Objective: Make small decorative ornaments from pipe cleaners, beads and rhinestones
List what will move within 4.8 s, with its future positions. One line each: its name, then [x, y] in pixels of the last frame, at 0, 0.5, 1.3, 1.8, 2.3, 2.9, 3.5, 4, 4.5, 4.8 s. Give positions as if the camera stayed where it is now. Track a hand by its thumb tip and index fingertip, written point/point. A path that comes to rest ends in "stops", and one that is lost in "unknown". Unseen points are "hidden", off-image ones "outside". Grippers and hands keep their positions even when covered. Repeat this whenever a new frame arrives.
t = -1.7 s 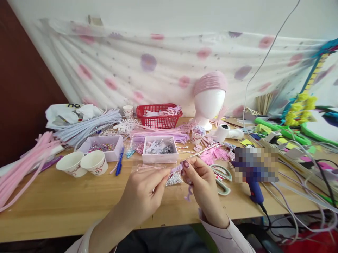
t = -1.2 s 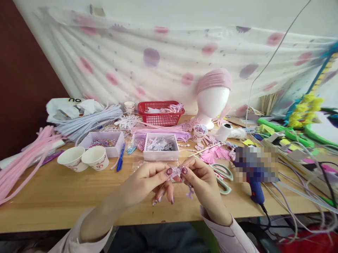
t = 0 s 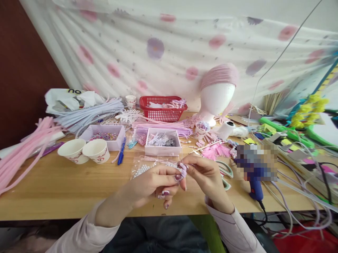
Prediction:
lilac pipe cleaner on a thin white stem: [182, 170] [179, 171] [177, 179] [176, 175] [177, 180] [177, 174] [189, 181] [189, 184] [187, 179] [185, 184]
left hand: [185, 177]/[183, 191] [170, 171]/[173, 182] [177, 177]/[180, 194] [175, 177]/[169, 187] [178, 177]/[180, 203] [167, 176]/[166, 191] [184, 175]/[190, 193] [182, 184]/[178, 202] [172, 175]/[170, 188] [188, 183]/[189, 205]
right hand: [184, 164]/[181, 168] [188, 170]/[186, 170] [184, 172]/[180, 177] [175, 173]/[178, 173] [183, 175]/[183, 178] [174, 173]/[176, 176] [194, 179]/[190, 178] [192, 180]/[188, 181] [192, 173]/[185, 171] [195, 177]/[187, 179]

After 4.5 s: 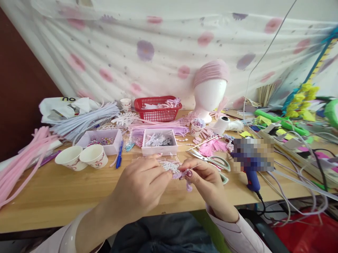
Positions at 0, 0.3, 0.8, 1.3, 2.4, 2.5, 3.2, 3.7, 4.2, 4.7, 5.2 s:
lilac pipe cleaner on a thin white stem: [181, 176] [178, 181] [176, 176] [169, 167] [173, 172] [170, 182] [176, 184] [173, 179] [178, 180] [179, 171] [175, 176]
left hand: [166, 173]/[165, 186] [180, 179]/[182, 201] [175, 181]/[172, 198] [169, 165]/[169, 179] [166, 175]/[172, 179] [174, 182]/[174, 189] [164, 179]/[173, 188] [165, 178]/[171, 184] [172, 181]/[171, 191] [175, 178]/[169, 182] [169, 178]/[167, 184]
right hand: [185, 170]/[179, 168] [187, 173]/[180, 176] [178, 171]/[176, 175] [175, 172]/[167, 173] [174, 173]/[176, 174] [175, 178]/[174, 177] [176, 182]/[178, 182] [177, 179]/[174, 181] [181, 173]/[182, 178] [187, 165]/[182, 171] [177, 174]/[178, 179]

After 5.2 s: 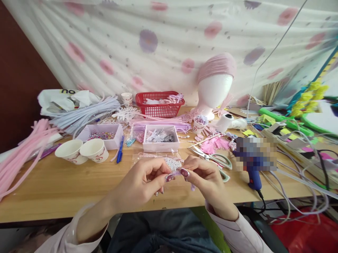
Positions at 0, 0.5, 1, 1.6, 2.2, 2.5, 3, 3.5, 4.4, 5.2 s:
lilac pipe cleaner on a thin white stem: [178, 173] [180, 168] [182, 167] [180, 167] [180, 164] [180, 166] [167, 164] [169, 170] [164, 193] [166, 188]
left hand: [172, 174]/[170, 180] [173, 172]/[173, 179] [168, 169]/[177, 177] [169, 167]/[176, 174] [168, 165]/[171, 179] [173, 168]/[178, 179] [155, 149]/[156, 157] [167, 153]/[166, 158] [175, 166]/[172, 162] [160, 161]/[166, 168]
right hand: [180, 170]/[181, 176] [183, 164]/[184, 172] [191, 162]/[192, 169] [187, 161]/[189, 170] [190, 161]/[191, 168] [187, 162]/[187, 169] [202, 167]/[198, 168] [173, 171]/[172, 186] [177, 175]/[166, 179] [176, 176]/[178, 190]

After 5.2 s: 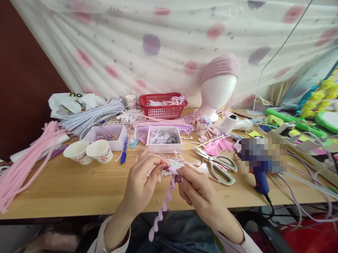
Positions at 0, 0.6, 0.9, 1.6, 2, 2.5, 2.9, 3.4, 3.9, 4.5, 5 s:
lilac pipe cleaner on a thin white stem: [170, 190] [178, 204] [174, 183] [175, 176] [171, 175] [179, 173] [175, 166] [171, 166] [176, 169] [168, 158] [169, 159]
left hand: [163, 162]/[169, 170] [169, 177]/[172, 185] [159, 166]/[158, 173] [171, 171]/[168, 182] [163, 172]/[167, 184] [170, 174]/[182, 185] [176, 171]/[181, 181] [171, 171]/[175, 179] [168, 169]/[175, 173] [157, 155]/[166, 157] [156, 160]/[167, 166]
right hand: [179, 178]/[181, 192] [176, 184]/[181, 199] [193, 170]/[192, 171] [181, 176]/[174, 181] [179, 176]/[177, 176] [183, 162]/[179, 169] [174, 162]/[173, 173] [176, 166]/[174, 173] [184, 163]/[184, 171] [172, 176]/[177, 181] [179, 159]/[175, 166]

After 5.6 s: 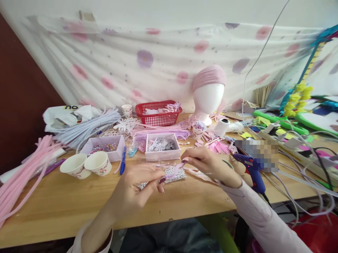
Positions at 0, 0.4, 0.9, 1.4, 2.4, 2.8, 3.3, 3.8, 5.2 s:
lilac pipe cleaner on a thin white stem: [175, 169] [173, 170] [178, 170] [179, 154] [183, 163] [185, 163] [184, 160] [183, 166] [182, 168]
left hand: [160, 176]/[169, 190] [158, 173]/[166, 175] [167, 178]/[177, 180] [173, 152]/[176, 158] [177, 165]/[181, 173] [181, 170]/[181, 176] [181, 163]/[180, 170] [183, 165]/[183, 171] [178, 170]/[182, 179]
right hand: [182, 158]/[183, 167] [182, 174]/[186, 182] [181, 157]/[181, 165] [184, 158]/[188, 170] [187, 152]/[186, 158] [186, 153]/[186, 160] [188, 151]/[189, 160] [185, 168]/[184, 174] [190, 162]/[192, 168]

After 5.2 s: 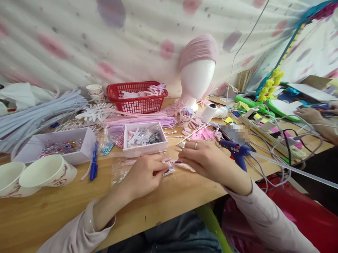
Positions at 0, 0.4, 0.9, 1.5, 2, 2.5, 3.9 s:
lilac pipe cleaner on a thin white stem: [170, 163] [173, 160] [181, 169] [176, 165] [174, 157] [184, 161] [180, 161]
left hand: [165, 166]/[170, 175] [165, 160]/[172, 165] [171, 173]/[179, 181] [165, 162]/[170, 171] [161, 156]/[169, 162] [169, 170]/[179, 177] [166, 161]/[176, 163]
right hand: [179, 157]/[181, 162] [179, 161]/[179, 169] [188, 155]/[186, 160] [183, 173]/[186, 179] [178, 169]/[180, 175] [192, 144]/[195, 153] [191, 162]/[180, 157]

